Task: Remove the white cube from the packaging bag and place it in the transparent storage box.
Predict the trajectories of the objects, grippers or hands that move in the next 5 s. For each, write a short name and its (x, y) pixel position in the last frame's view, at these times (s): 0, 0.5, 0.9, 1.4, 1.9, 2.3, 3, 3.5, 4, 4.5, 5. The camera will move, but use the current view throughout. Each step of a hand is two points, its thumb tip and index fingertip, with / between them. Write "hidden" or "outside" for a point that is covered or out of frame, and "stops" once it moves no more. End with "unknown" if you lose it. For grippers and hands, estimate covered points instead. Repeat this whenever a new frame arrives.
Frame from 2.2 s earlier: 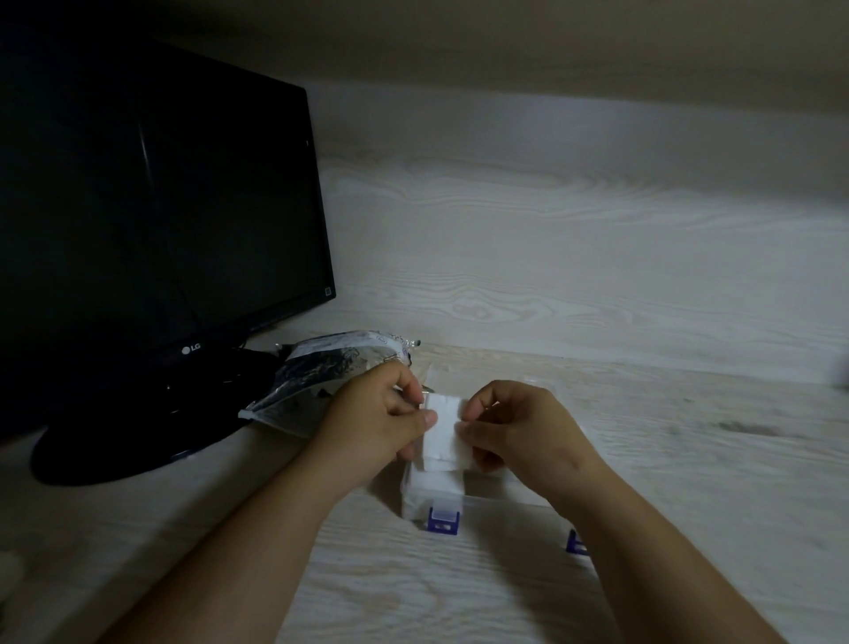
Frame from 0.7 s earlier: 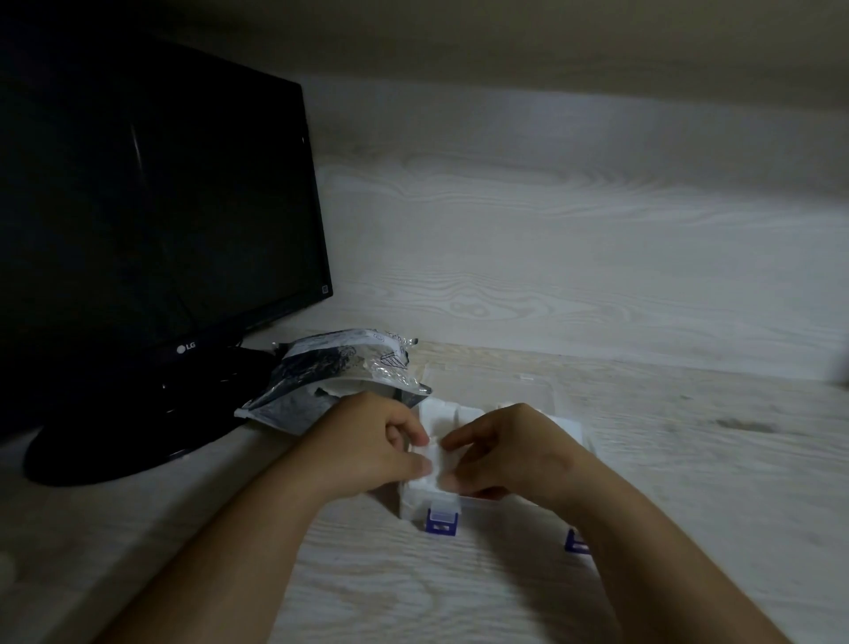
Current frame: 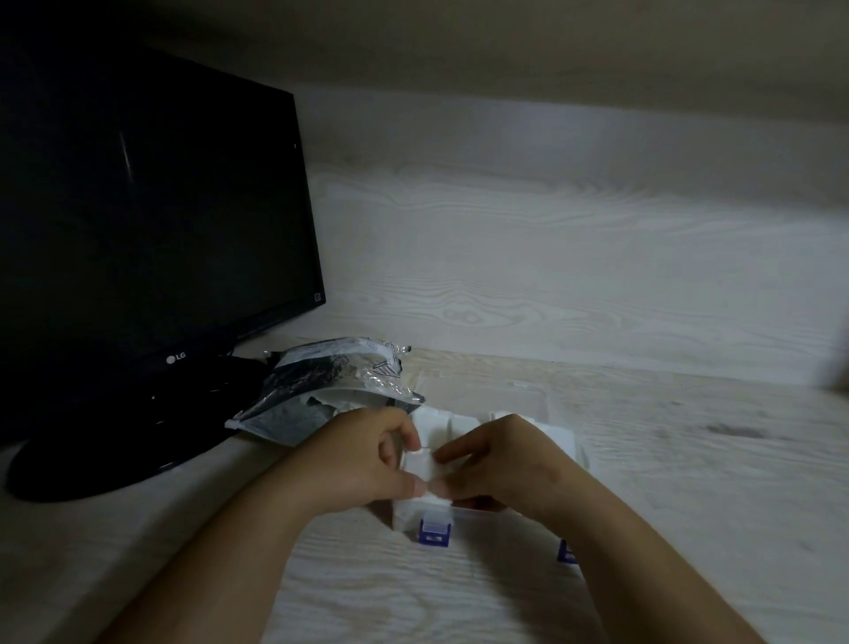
white square pad: hidden hidden hidden hidden hidden hidden hidden hidden hidden (378, 397) (438, 425)
left hand: (426, 487)/(419, 454) (429, 487)/(423, 460) (383, 426)/(395, 431) (352, 430)/(360, 397) (353, 433)/(368, 390) (356, 433)/(377, 401) (364, 444)/(387, 409) (362, 443)/(382, 398) (362, 431)/(371, 410) (358, 384)/(360, 379) (424, 402)/(431, 384)
right hand: (431, 490)/(434, 458) (429, 493)/(427, 460) (447, 447)/(442, 449) (451, 428)/(447, 437) (451, 429)/(449, 437) (448, 429)/(447, 437) (447, 431)/(446, 440) (445, 433)/(443, 441) (448, 434)/(447, 441) (449, 428)/(447, 437) (446, 420)/(469, 416)

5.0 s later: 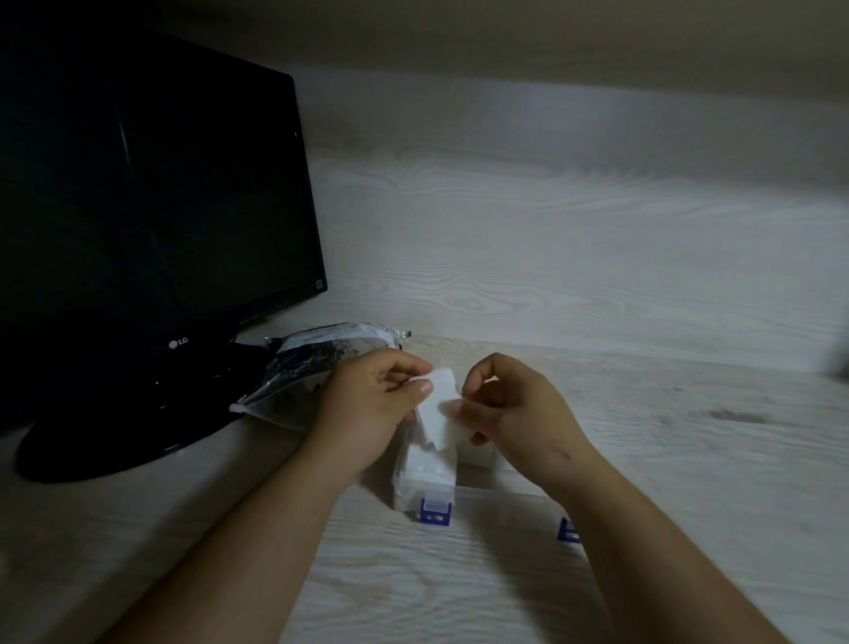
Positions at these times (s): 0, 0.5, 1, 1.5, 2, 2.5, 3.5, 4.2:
white square pad: (439, 408) (478, 430) (482, 469) (472, 480) stops
left hand: (425, 385)/(433, 367) (461, 413)/(461, 410) (465, 447)/(480, 449) (462, 452)/(446, 467) (449, 432)/(472, 435) (352, 424)/(348, 406) (376, 422)/(359, 387) (340, 390)/(354, 382)
right hand: (447, 403)/(470, 399) (491, 425)/(494, 419) (504, 468)/(496, 460) (481, 473)/(473, 461) (499, 459)/(484, 468) (483, 420)/(469, 427) stops

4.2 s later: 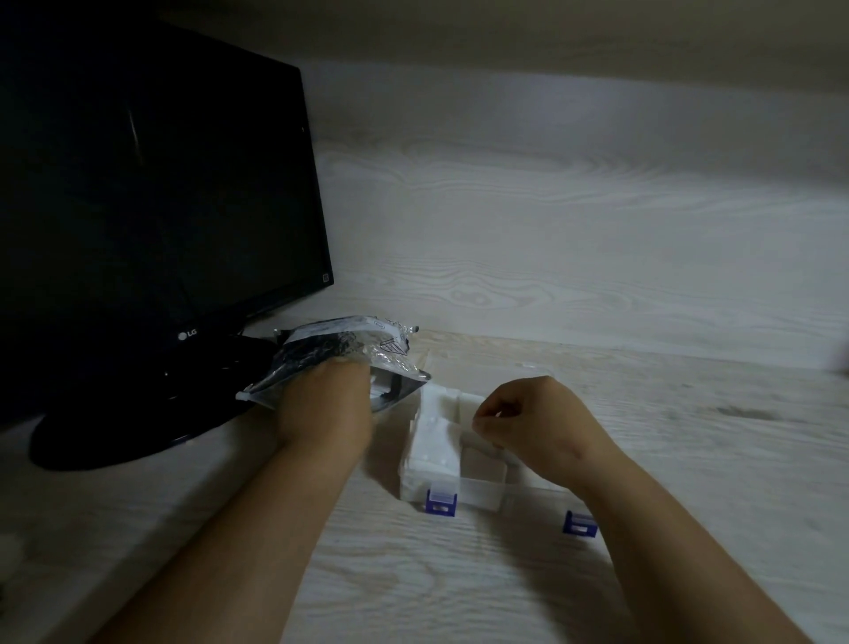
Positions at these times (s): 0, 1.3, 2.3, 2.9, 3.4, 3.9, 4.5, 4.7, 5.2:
white square pad: hidden (405, 374) (468, 390) (469, 391) (469, 395) (481, 400) (488, 438) (488, 454) (481, 467)
left hand: (347, 382)/(361, 375) (368, 351)/(395, 341) (432, 376)/(431, 370) (434, 375)/(434, 368) (442, 375)/(439, 369) (465, 403)/(461, 396) (468, 437)/(481, 430) (470, 450)/(482, 444) (477, 448)/(479, 452)
right hand: (484, 416)/(472, 423) (482, 387)/(478, 387) (483, 390)/(497, 381) (485, 397)/(480, 387) (482, 390)/(480, 405) (489, 395)/(491, 405) (507, 438)/(499, 432) (510, 455)/(496, 452) (495, 466)/(479, 457)

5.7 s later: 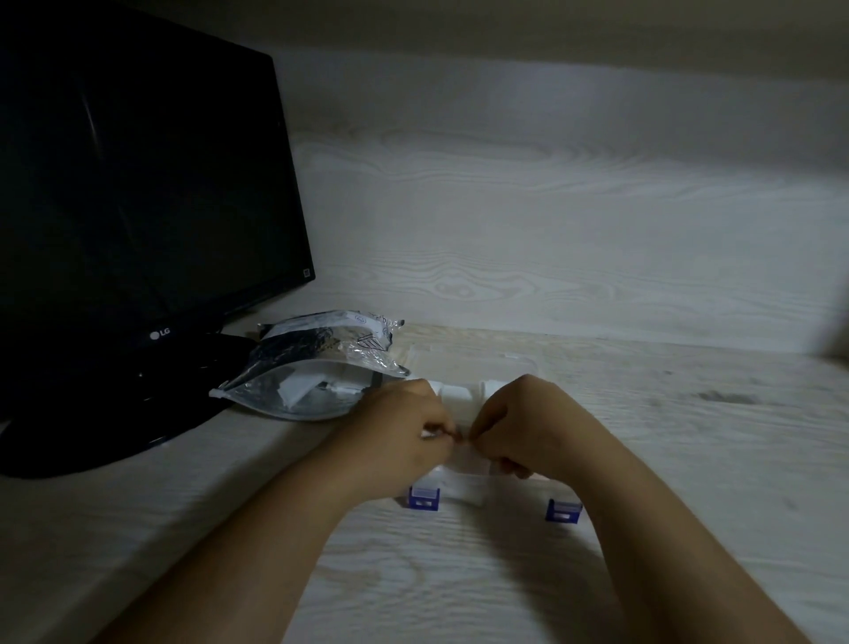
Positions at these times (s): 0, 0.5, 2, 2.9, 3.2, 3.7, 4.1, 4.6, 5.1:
white square pad: hidden (336, 466) (451, 397) (464, 444) (463, 457) stops
white square pad: (300, 386) (300, 386) (300, 386) (300, 386) (300, 386) (300, 386) (316, 382) (337, 377) (357, 373)
left hand: (455, 434)/(459, 438) (360, 409)/(396, 406) (436, 393)/(438, 385) (457, 431)/(470, 427) (462, 434)/(462, 430) (428, 397)/(437, 404) (354, 408)/(333, 404) (347, 414)/(325, 384) (337, 386)/(362, 374)
right hand: (485, 442)/(474, 442) (475, 410)/(464, 417) (476, 393)/(474, 390) (484, 451)/(474, 446) (482, 460)/(465, 451) (479, 437)/(467, 444) (468, 410)/(461, 417) (464, 412)/(459, 419) (465, 405)/(464, 412)

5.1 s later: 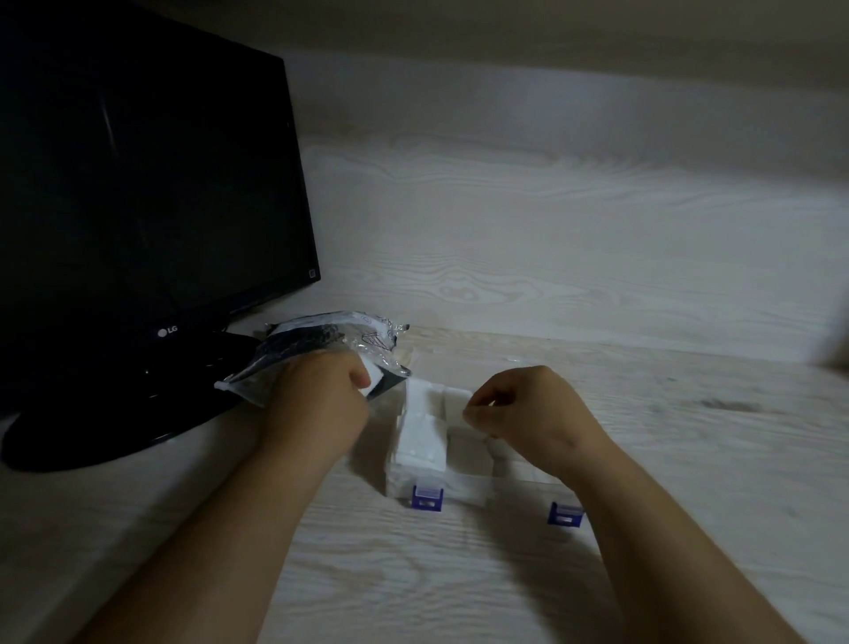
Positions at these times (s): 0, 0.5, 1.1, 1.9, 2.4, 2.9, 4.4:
white square pad: (363, 373) (430, 380) (468, 416) (468, 448) (466, 462) stops
left hand: (343, 386)/(367, 375) (421, 386)/(431, 372) (458, 406)/(468, 404) (464, 436)/(466, 431) (465, 442)/(457, 437) (379, 407)/(378, 421) (368, 405)/(334, 359)
right hand: (470, 407)/(469, 415) (470, 387)/(480, 392) (487, 414)/(485, 411) (488, 466)/(475, 453) (462, 464)/(455, 453) (478, 415)/(469, 422) (469, 419)/(466, 426)

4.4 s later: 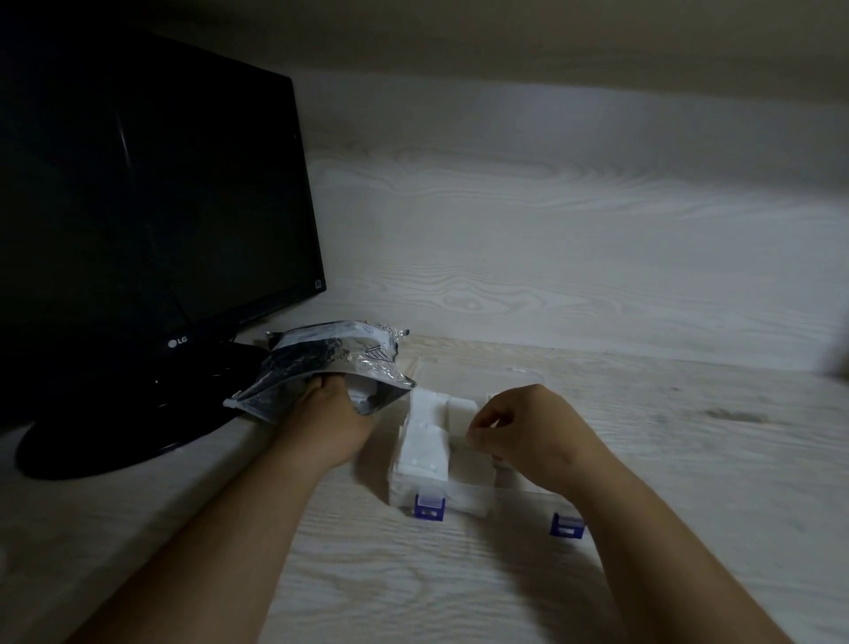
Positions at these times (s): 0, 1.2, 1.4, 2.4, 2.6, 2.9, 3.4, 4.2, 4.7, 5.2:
white square pad: hidden (398, 369) (440, 375) (477, 443) (475, 458) (469, 463) stops
left hand: (372, 415)/(339, 369) (374, 374)/(371, 373) (416, 386)/(414, 381) (462, 429)/(483, 420) (459, 440)/(483, 434) (463, 445)/(470, 439) (460, 439)/(461, 445) (431, 431)/(445, 429) (349, 428)/(350, 415) (368, 425)/(383, 406)
right hand: (472, 429)/(469, 436) (482, 406)/(478, 414) (477, 392)/(483, 401) (492, 450)/(489, 444) (493, 462)/(487, 456) (488, 477)/(481, 464) (472, 474)/(465, 456) (478, 469)/(465, 463) (477, 440)/(469, 436) (471, 442)/(468, 438)

